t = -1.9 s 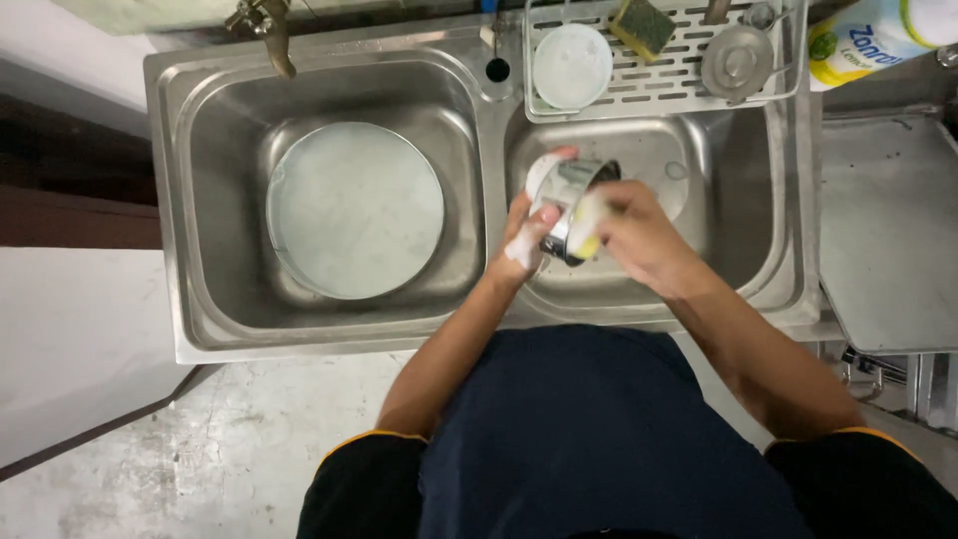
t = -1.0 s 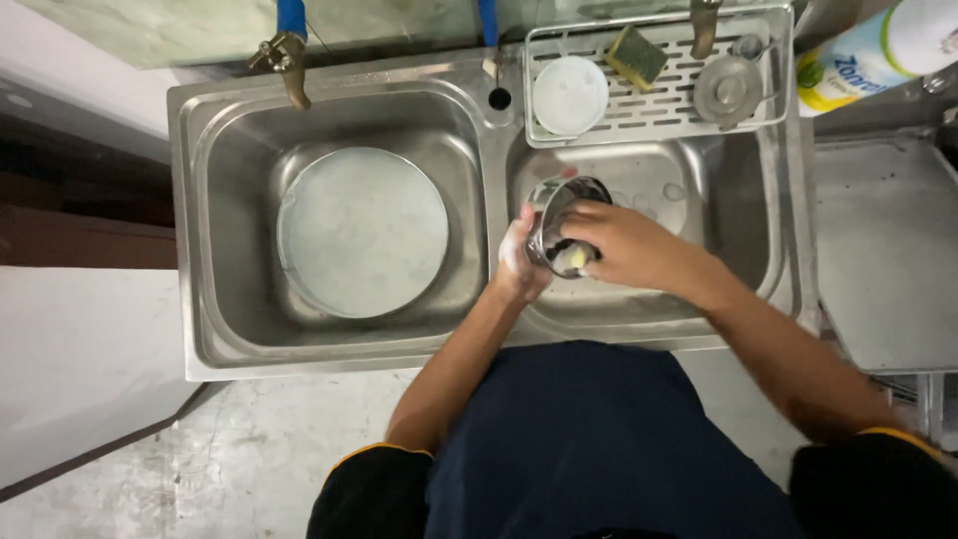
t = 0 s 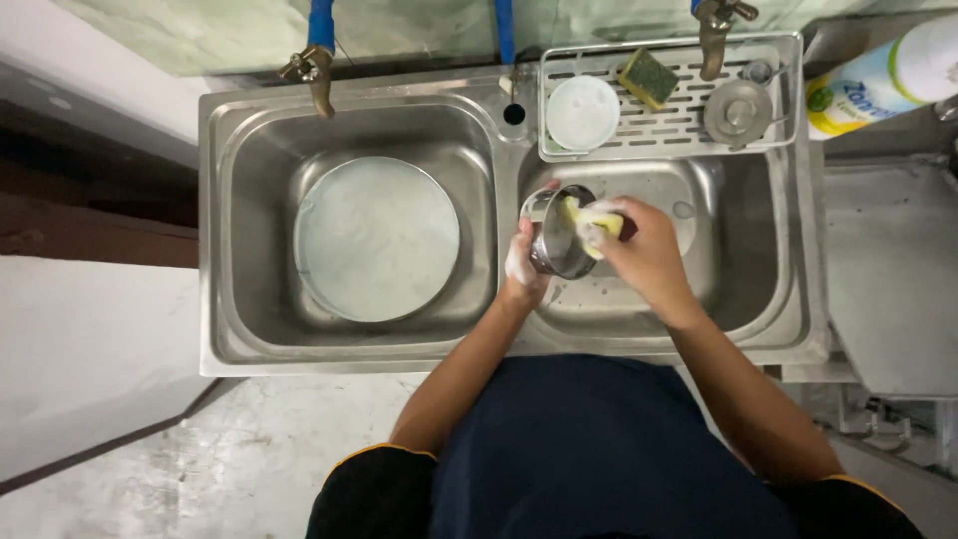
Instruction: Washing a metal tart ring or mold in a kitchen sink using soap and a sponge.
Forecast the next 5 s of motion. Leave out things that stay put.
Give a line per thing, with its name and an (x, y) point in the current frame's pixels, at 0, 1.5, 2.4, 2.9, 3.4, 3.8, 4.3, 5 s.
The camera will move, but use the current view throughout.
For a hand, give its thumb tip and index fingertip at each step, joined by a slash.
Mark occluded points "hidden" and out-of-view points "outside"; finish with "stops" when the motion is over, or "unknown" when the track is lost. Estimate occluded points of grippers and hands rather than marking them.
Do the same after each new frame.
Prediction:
round metal tart mold: (560, 231) (575, 224) (586, 232) (568, 226) (598, 247) (568, 228) (604, 222) (579, 196)
soapy yellow and green sponge: (596, 228) (596, 242) (593, 264) (619, 251) (644, 238) (663, 228) (642, 213) (610, 247)
left hand: (522, 218)/(556, 186) (549, 234)/(572, 186) (549, 228)/(582, 190) (546, 212)/(566, 186) (541, 223)/(588, 201) (547, 221)/(560, 205) (617, 253)/(599, 234) (567, 214)/(558, 194)
right hand: (590, 232)/(590, 211) (614, 259)/(607, 239) (591, 263)/(590, 246) (583, 258)/(580, 232) (576, 269)/(589, 220) (651, 233)/(650, 221) (636, 228)/(639, 203) (614, 216)/(591, 209)

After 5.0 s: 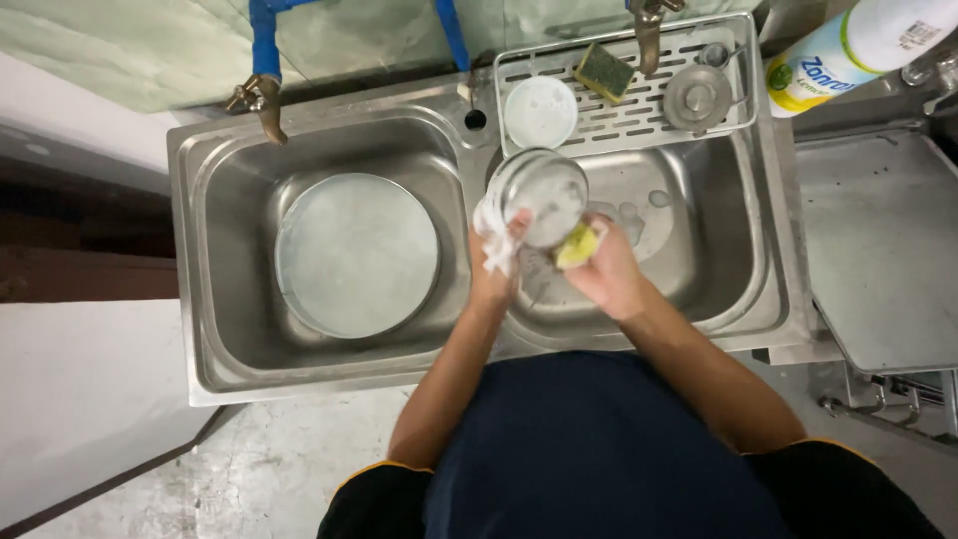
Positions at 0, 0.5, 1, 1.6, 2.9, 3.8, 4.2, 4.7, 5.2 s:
round metal tart mold: (539, 199) (560, 227) (556, 226) (552, 228) (563, 226) (469, 241) (413, 267) (389, 272) (390, 275)
soapy yellow and green sponge: (578, 246) (602, 261) (609, 235) (607, 212) (590, 207) (541, 93) (520, 107) stops
left hand: (527, 218)/(520, 198) (526, 225)/(523, 197) (531, 220)/(528, 201) (521, 243)/(511, 217) (548, 225)/(552, 218) (454, 261)/(455, 265) (435, 283)/(426, 283) (396, 284)/(393, 269) (348, 268)/(344, 259)
right hand: (578, 214)/(554, 210) (601, 192)/(567, 195) (616, 215)/(595, 204) (616, 195)/(603, 198) (578, 232)/(569, 208) (547, 103)/(560, 85) (495, 229)/(483, 209) (378, 245)/(375, 224) (396, 266)/(407, 256)

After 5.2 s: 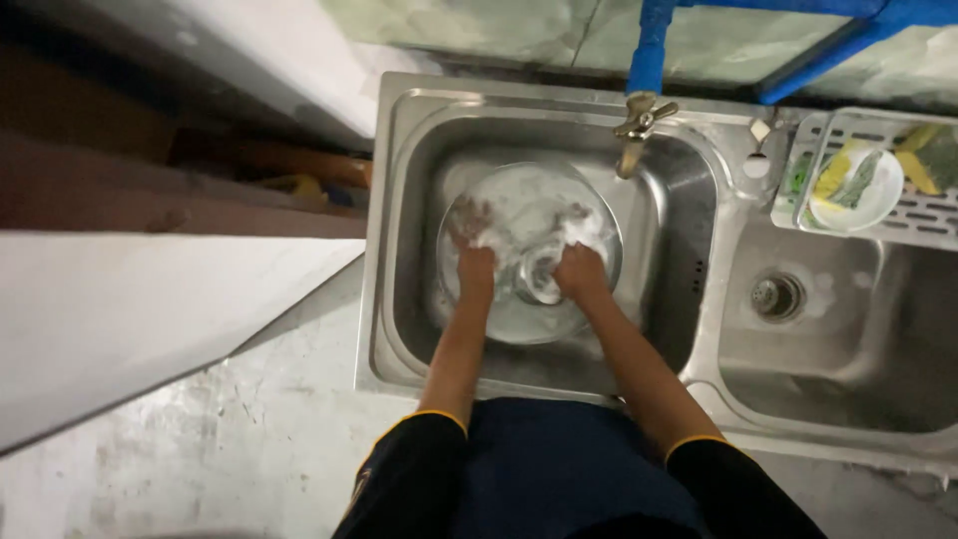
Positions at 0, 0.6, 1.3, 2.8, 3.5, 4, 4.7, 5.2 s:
round metal tart mold: (545, 274) (544, 256) (543, 263) (550, 280) (545, 242) (553, 246) (559, 217) (589, 200)
brass tap handle: (645, 120) (645, 120) (615, 103) (637, 112) stops
left hand: (502, 255)/(496, 242) (583, 164)/(566, 169) (638, 70)/(627, 76) (515, 200)/(498, 202) (537, 230)/(538, 209) (557, 282)/(557, 223) (566, 241)/(568, 217) (569, 196)/(583, 207)
right hand: (556, 267)/(567, 259) (554, 250)/(561, 234) (567, 267)/(577, 249) (572, 270)/(579, 264) (551, 256)/(548, 268) (560, 224)/(576, 231) (599, 210)/(563, 212) (610, 187)/(631, 144)

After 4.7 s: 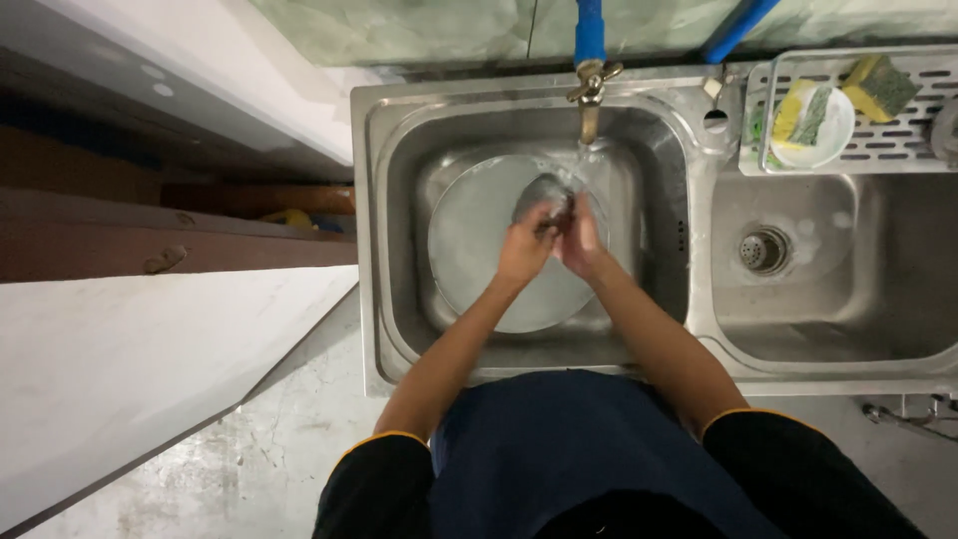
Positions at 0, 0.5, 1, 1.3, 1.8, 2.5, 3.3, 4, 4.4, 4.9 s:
round metal tart mold: (545, 207) (568, 180) (546, 163) (540, 166) (544, 150) (576, 167) (569, 173) (557, 163) (568, 168) (596, 157)
left hand: (555, 228)/(553, 204) (548, 179)/(564, 188) (520, 166)/(543, 169) (512, 164)/(534, 173) (515, 154)/(537, 159) (522, 119)/(548, 138) (578, 119)/(573, 136) (527, 140)/(539, 174) (531, 120)/(529, 167) (599, 124)/(582, 135)
right hand: (582, 195)/(549, 203) (586, 163)/(600, 121) (568, 124)/(585, 96) (565, 129)/(589, 104) (547, 162)/(572, 121) (618, 141)/(598, 147) (605, 133)/(589, 134) (570, 124)/(582, 103) (589, 141)/(591, 150) (628, 132)/(617, 172)

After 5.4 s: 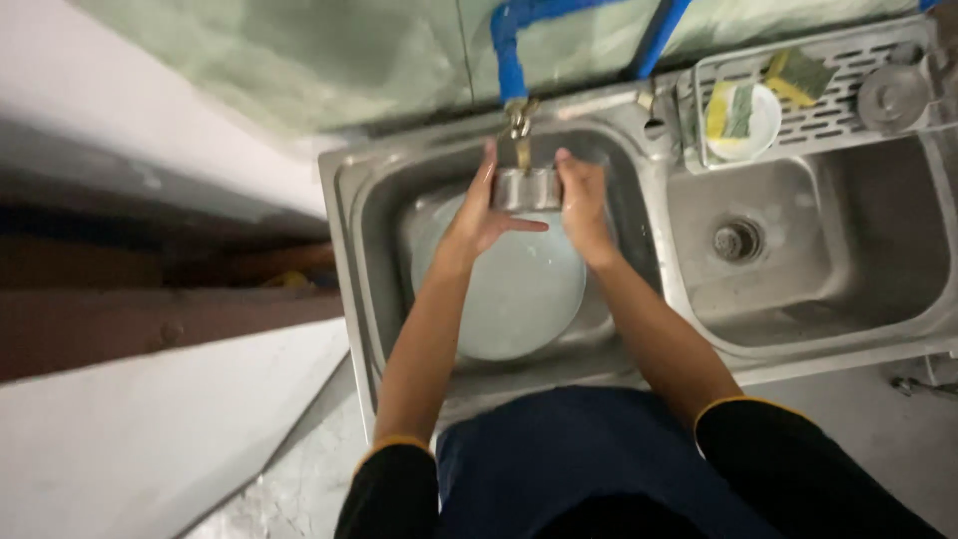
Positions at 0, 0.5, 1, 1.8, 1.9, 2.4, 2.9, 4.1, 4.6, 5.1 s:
round metal tart mold: (527, 189) (540, 189) (553, 193) (544, 209) (534, 202) (556, 181) (535, 169) (523, 183) (511, 173) (526, 175)
left hand: (483, 151)/(516, 144) (536, 168)/(519, 161) (568, 156)/(534, 141) (558, 159)/(533, 147) (547, 153)/(535, 169) (545, 159)/(543, 149) (537, 165)/(489, 126) (485, 155)/(519, 157) (483, 145)/(500, 162) (494, 151)/(513, 150)
right hand: (565, 152)/(562, 181) (569, 152)/(561, 189) (556, 164)/(531, 166) (537, 199)/(524, 197) (528, 206)/(516, 206) (540, 198)/(524, 205) (558, 152)/(515, 152) (521, 252)/(509, 206) (505, 239)/(496, 209) (526, 244)/(522, 203)

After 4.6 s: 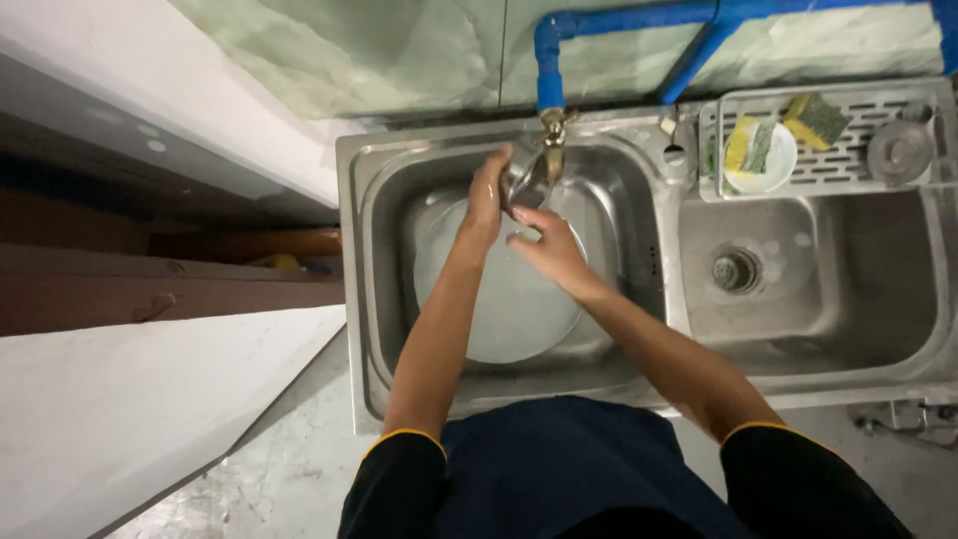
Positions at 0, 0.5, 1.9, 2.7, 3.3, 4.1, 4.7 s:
round metal tart mold: (527, 180) (540, 183) (561, 174) (557, 186) (560, 181) (556, 176) (559, 172)
left hand: (503, 149)/(516, 168) (511, 156)/(529, 157) (568, 231)/(575, 207) (534, 215)/(542, 197) (554, 213)/(545, 179) (581, 209)/(571, 210) (585, 204)/(586, 199)
right hand: (514, 245)/(507, 213) (533, 251)/(534, 211) (578, 170)/(567, 165) (580, 169)/(566, 169) (588, 163)/(568, 162) (587, 164)/(564, 164) (594, 172)/(570, 184)

